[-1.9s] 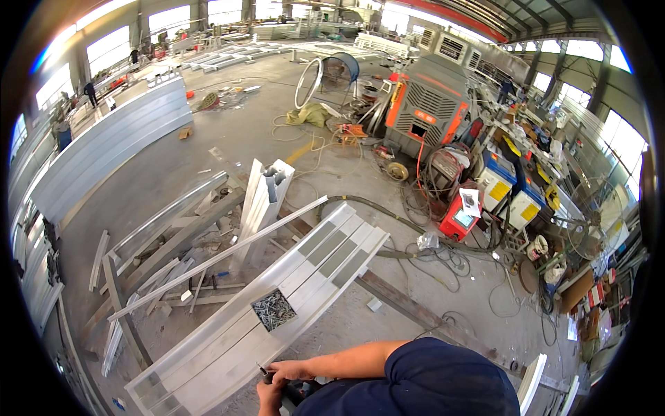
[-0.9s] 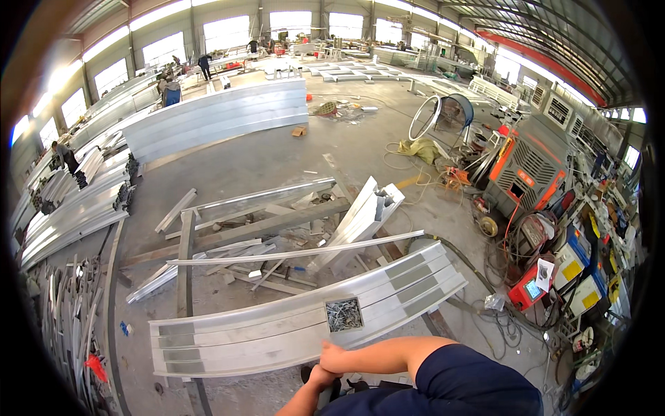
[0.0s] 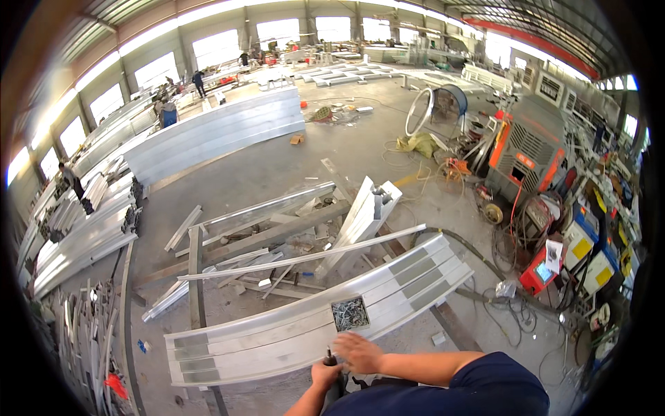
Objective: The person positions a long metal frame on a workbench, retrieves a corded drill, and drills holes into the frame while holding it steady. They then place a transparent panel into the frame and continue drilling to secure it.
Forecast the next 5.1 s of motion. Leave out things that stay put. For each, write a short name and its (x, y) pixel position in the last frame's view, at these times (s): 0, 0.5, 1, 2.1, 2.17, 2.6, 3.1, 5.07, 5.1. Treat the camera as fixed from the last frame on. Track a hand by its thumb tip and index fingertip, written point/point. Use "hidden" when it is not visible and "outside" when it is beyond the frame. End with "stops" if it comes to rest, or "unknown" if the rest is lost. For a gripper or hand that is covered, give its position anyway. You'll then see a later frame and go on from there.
blue-black corded drill: (334, 382) (345, 363) (293, 358) (248, 349) (248, 349) (235, 356) (226, 355) (301, 326) (300, 325)
white power strip: hidden hidden (552, 368) (552, 368) (552, 368) (544, 342) (521, 288) hidden hidden
left hand: (340, 365)/(333, 367) (333, 343)/(332, 340) (265, 326)/(272, 323) (256, 330)/(262, 324) (254, 329)/(260, 324) (225, 332)/(230, 326) (194, 341)/(198, 332) (290, 303)/(287, 300) (290, 302)/(287, 299)
right hand: (339, 361)/(341, 353) (438, 340)/(418, 342) (427, 350)/(414, 364) (607, 290)/(601, 282) (615, 274)/(610, 270) unknown

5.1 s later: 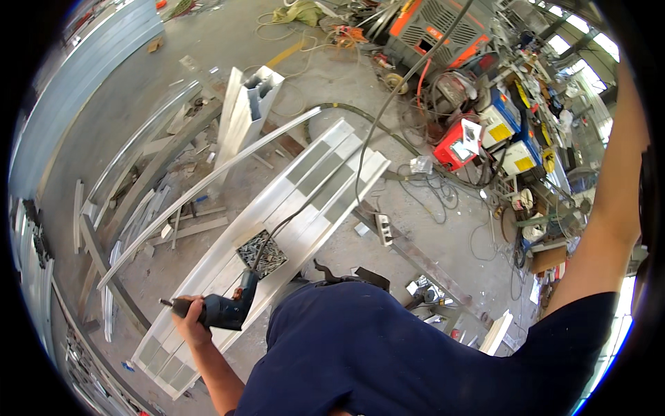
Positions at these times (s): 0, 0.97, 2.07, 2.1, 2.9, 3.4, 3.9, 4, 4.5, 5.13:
white power strip: hidden hidden (409, 191) (405, 191) (460, 176) (427, 224) (425, 229) (418, 230) (384, 234) (377, 219)
black cable with plug: hidden hidden hidden hidden hidden hidden (455, 214) (455, 214) (430, 233) (407, 230)
left hand: (197, 303)/(193, 300) (199, 297)/(201, 300) (456, 193)/(409, 194) (446, 196)/(394, 198) (380, 185)/(367, 180) (405, 220)/(390, 232) (442, 206)/(441, 214) (436, 205)/(435, 211) (419, 215)/(416, 221) (415, 199)/(412, 205)

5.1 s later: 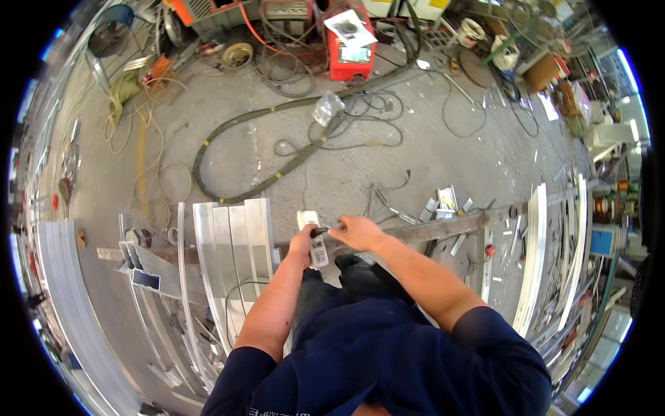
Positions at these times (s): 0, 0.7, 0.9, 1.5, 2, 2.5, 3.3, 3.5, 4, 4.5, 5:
white power strip: (314, 238) (305, 267) (233, 332) hidden (254, 293) (274, 279) (334, 340) (337, 383) (348, 387) (343, 369) (351, 366)
left hand: (314, 224)/(319, 229) (298, 294)/(286, 261) (235, 364)/(221, 320) unknown
right hand: (333, 231)/(342, 224) (314, 322)/(311, 297) (309, 324)/(294, 301) (295, 257)/(287, 251) (362, 236)/(365, 231) (296, 301)/(283, 284) (299, 322)/(299, 333) (325, 276)/(324, 295) (330, 316)/(332, 326) (340, 378)/(331, 370) (352, 406)/(342, 400)

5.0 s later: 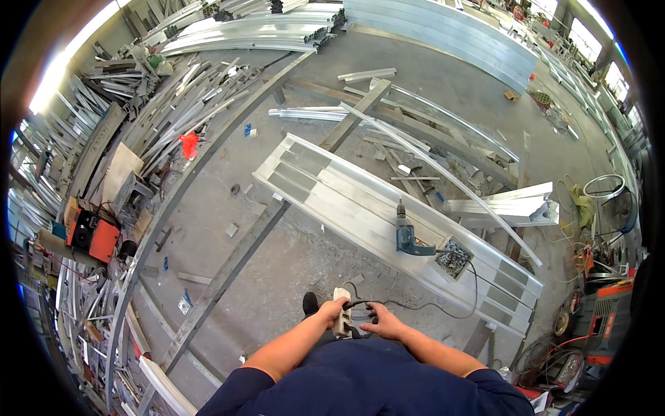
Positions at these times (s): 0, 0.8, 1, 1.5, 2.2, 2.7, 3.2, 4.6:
blue-black corded drill: (406, 238) (406, 238) (406, 238) (406, 238) (406, 238) (406, 238) (408, 241) (329, 244)
white power strip: (342, 311) (339, 294) (338, 289) (380, 295) (364, 304) stops
left hand: (347, 299)/(348, 307) (316, 279)/(322, 287) (290, 275)/(296, 278) (202, 301)/(199, 302) (236, 234)/(235, 235) (227, 226)/(225, 229) (221, 235)/(215, 238) (233, 215)/(232, 219)
right hand: (360, 325)/(364, 311) (339, 302)/(344, 304) (345, 287)/(350, 287) (362, 303)/(365, 307) (378, 310)/(377, 318) (384, 264)/(402, 266) (398, 251)/(420, 248) (342, 244)/(338, 257)

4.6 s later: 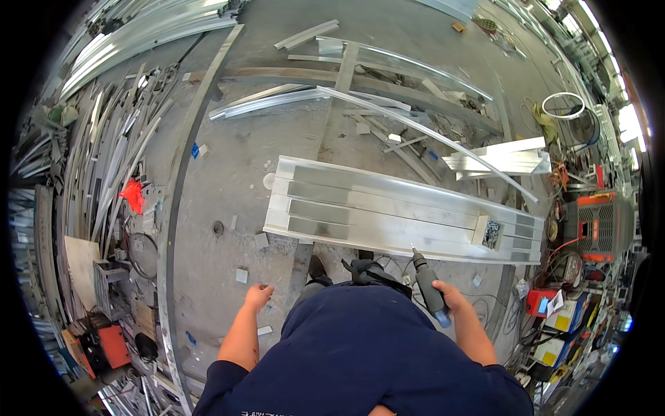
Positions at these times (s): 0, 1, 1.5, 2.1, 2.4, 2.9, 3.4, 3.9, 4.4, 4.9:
blue-black corded drill: (430, 291) (420, 266) (426, 246) (407, 234) (398, 225) (385, 190) stops
left hand: (272, 288)/(269, 290) (293, 314)/(293, 320) (318, 319)/(316, 324) (297, 297)/(291, 302) (284, 234)/(278, 236) (298, 184)/(295, 182) (297, 184)/(296, 181) (296, 184)/(294, 180) (299, 176)/(297, 180) (295, 184)/(293, 184)
right hand: (435, 282)/(428, 289) (420, 249)/(416, 264) (415, 246)/(421, 249) (401, 235)/(415, 243) (411, 229)/(426, 228) (361, 194)/(359, 198) (362, 195)/(359, 196) (360, 192)/(357, 193) (356, 183)/(357, 193) (355, 192)/(356, 191)

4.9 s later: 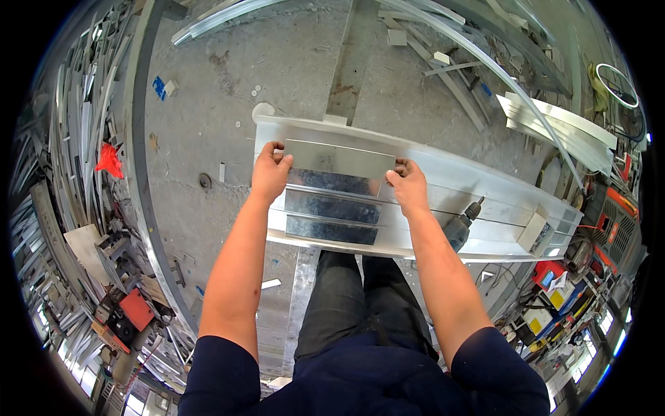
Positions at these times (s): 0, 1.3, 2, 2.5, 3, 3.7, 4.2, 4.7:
left hand: (289, 156)/(287, 152) (286, 155)/(288, 145) (277, 176)/(269, 167) (285, 181)/(287, 170) (284, 183)/(288, 174) (283, 181)/(287, 172) stops
right hand: (391, 171)/(392, 164) (397, 170)/(392, 165) (396, 182)/(394, 182) (392, 187)/(390, 189) stops

